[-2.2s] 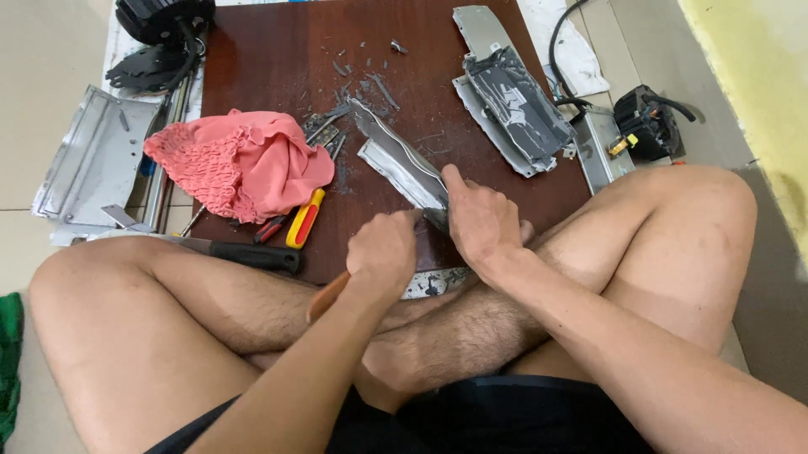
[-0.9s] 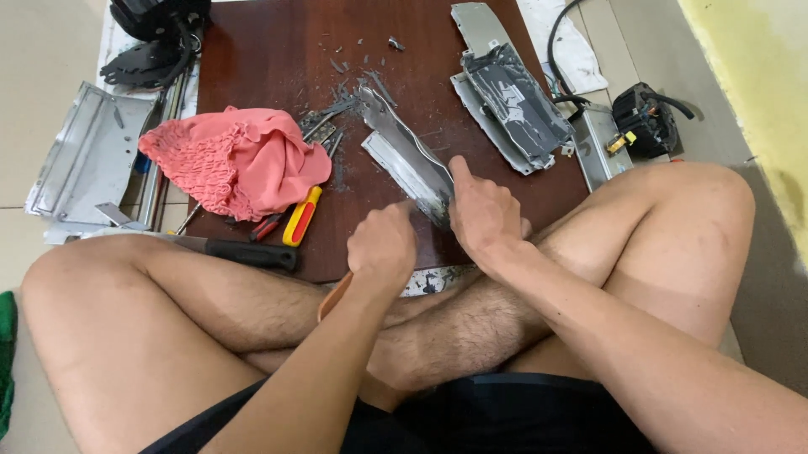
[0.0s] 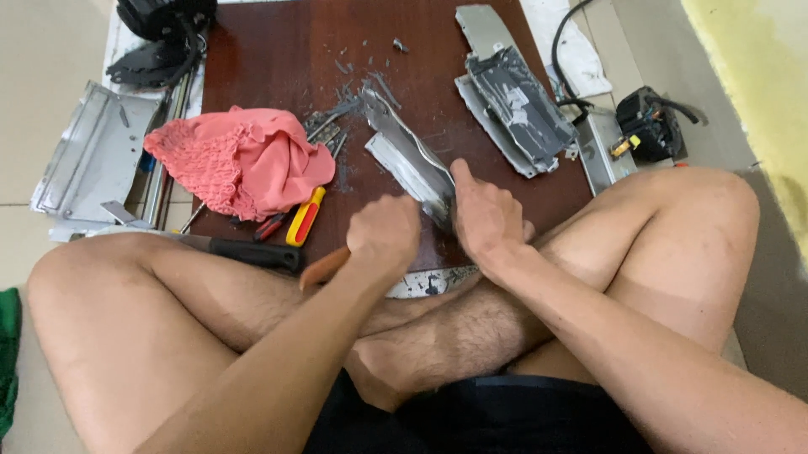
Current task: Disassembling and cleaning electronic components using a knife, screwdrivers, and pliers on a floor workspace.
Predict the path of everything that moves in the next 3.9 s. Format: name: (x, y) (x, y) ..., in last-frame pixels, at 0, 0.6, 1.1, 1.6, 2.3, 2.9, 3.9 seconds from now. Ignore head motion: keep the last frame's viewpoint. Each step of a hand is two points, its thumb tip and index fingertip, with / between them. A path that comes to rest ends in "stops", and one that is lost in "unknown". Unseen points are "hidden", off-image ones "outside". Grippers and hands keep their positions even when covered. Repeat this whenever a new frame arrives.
wooden-handled knife: (362, 242) (356, 237) (364, 268) (362, 269) (359, 266) (354, 259) (351, 259)
left hand: (397, 226)/(400, 224) (399, 209)/(407, 197) (401, 248)/(406, 247) (401, 251)/(409, 251) (400, 245)/(411, 241) (392, 244)/(408, 235) (391, 240)/(408, 236)
right hand: (470, 207)/(461, 187) (463, 202)/(467, 183) (453, 206)/(458, 190) stops

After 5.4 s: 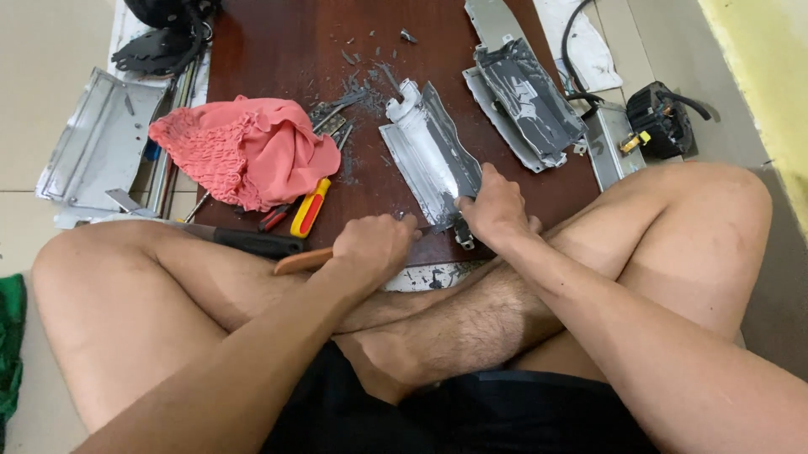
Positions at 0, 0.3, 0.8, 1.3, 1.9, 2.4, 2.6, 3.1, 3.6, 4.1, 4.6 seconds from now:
wooden-handled knife: (351, 250) (351, 255) (345, 253) (353, 247) (358, 239) (361, 241) (362, 236) (365, 235) (359, 248) stops
right hand: (459, 204)/(486, 170) (457, 205)/(478, 182) (462, 205)/(484, 183) (460, 203)/(487, 176) (456, 205)/(477, 181) (456, 201)/(473, 183) (457, 203)/(475, 184) (457, 206)/(476, 180) (450, 206)/(469, 174) stops

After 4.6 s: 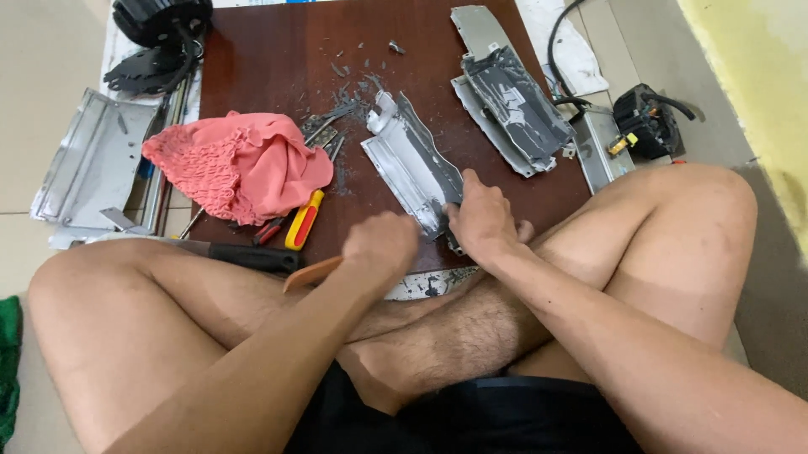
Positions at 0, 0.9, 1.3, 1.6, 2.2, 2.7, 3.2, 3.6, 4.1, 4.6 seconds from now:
bent silver metal casing with gray coating: (410, 165) (439, 156) (428, 162) (432, 164) (430, 166) (461, 151) stops
wooden-handled knife: (353, 256) (304, 235) (321, 256) stops
pink ruffled cloth: (240, 165) (240, 165) (224, 160) (124, 170) (110, 200) stops
blue-handled screwdriver: hidden hidden (253, 166) (253, 166) (238, 195) (387, 300) (383, 294) (387, 285) (371, 273) (413, 286)
left hand: (396, 251)/(394, 254) (358, 207)/(349, 207) (228, 159)/(230, 155) (168, 165)/(97, 156) (265, 207)/(245, 203) (411, 297)/(396, 301) (401, 302)/(397, 272) (399, 280)/(412, 270) (390, 259)/(401, 256) (417, 287)/(419, 262)
right hand: (447, 211)/(466, 179) (466, 194)/(482, 180) (456, 202)/(476, 183) (455, 217)/(471, 197) (438, 219)/(476, 198) (473, 194)/(478, 187) (471, 195)/(479, 193) (466, 198)/(475, 195) (465, 201)/(480, 193) (465, 198)/(478, 188)

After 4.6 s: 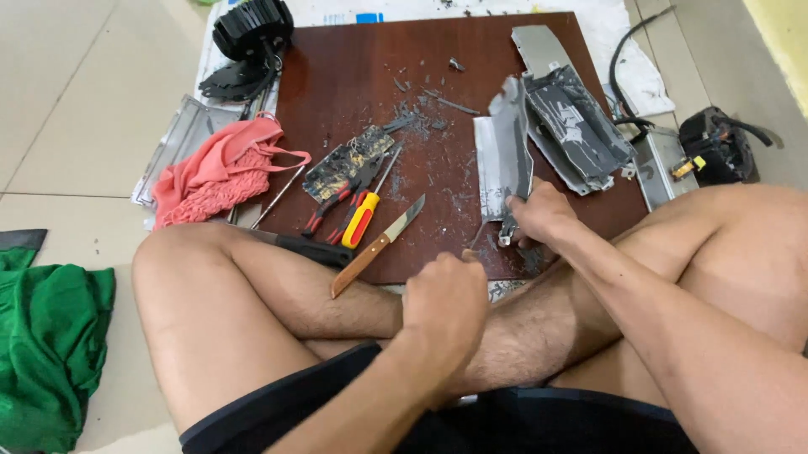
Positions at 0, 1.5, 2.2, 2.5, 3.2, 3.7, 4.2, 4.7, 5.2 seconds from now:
bent silver metal casing with gray coating: (504, 159) (503, 160) (504, 160) (505, 162) (493, 162) (504, 153) (504, 172) (508, 181) (501, 173)
wooden-handled knife: (379, 245) (379, 245) (379, 245) (379, 245) (379, 245) (363, 231) (369, 229) stops
pink ruffled cloth: (217, 173) (217, 173) (217, 173) (217, 173) (217, 173) (217, 173) (229, 170) (450, 223) (468, 209)
blue-handled screwdriver: (462, 269) (483, 255) (487, 260) (479, 267) (472, 265) (404, 224) (484, 244) stops
left hand: (458, 284)/(460, 260) (493, 268)/(476, 238) (480, 279)/(473, 259) (483, 293)/(466, 268) (470, 293)/(465, 258) (418, 242)/(408, 240) (235, 192)/(234, 207) (514, 240)/(518, 236) (492, 237)/(507, 227)
right hand: (508, 203)/(520, 195) (502, 205)/(516, 198) (502, 205)/(514, 201) (508, 212)/(517, 203) (494, 209)/(506, 202) (522, 189)/(528, 192) (533, 195)/(531, 208) (540, 200)/(539, 208) (537, 196)/(540, 207)

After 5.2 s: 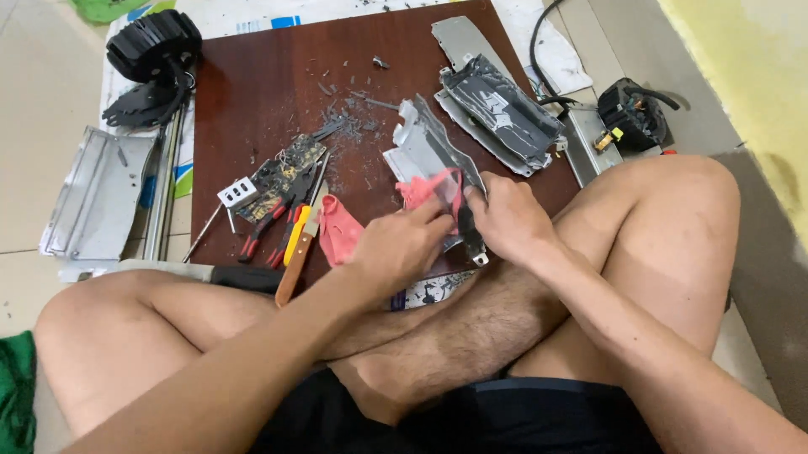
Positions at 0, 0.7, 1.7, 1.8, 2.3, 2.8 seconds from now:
wooden-handled knife: (303, 246) (303, 246) (319, 236) (324, 242) (325, 216) (362, 245)
pink ruffled cloth: (391, 219) (391, 237) (124, 181) stops
left hand: (434, 237)/(449, 225) (442, 228)/(453, 217) (321, 250)/(302, 229) (309, 241)/(295, 230) (333, 216)/(325, 212) (396, 229)/(384, 230)

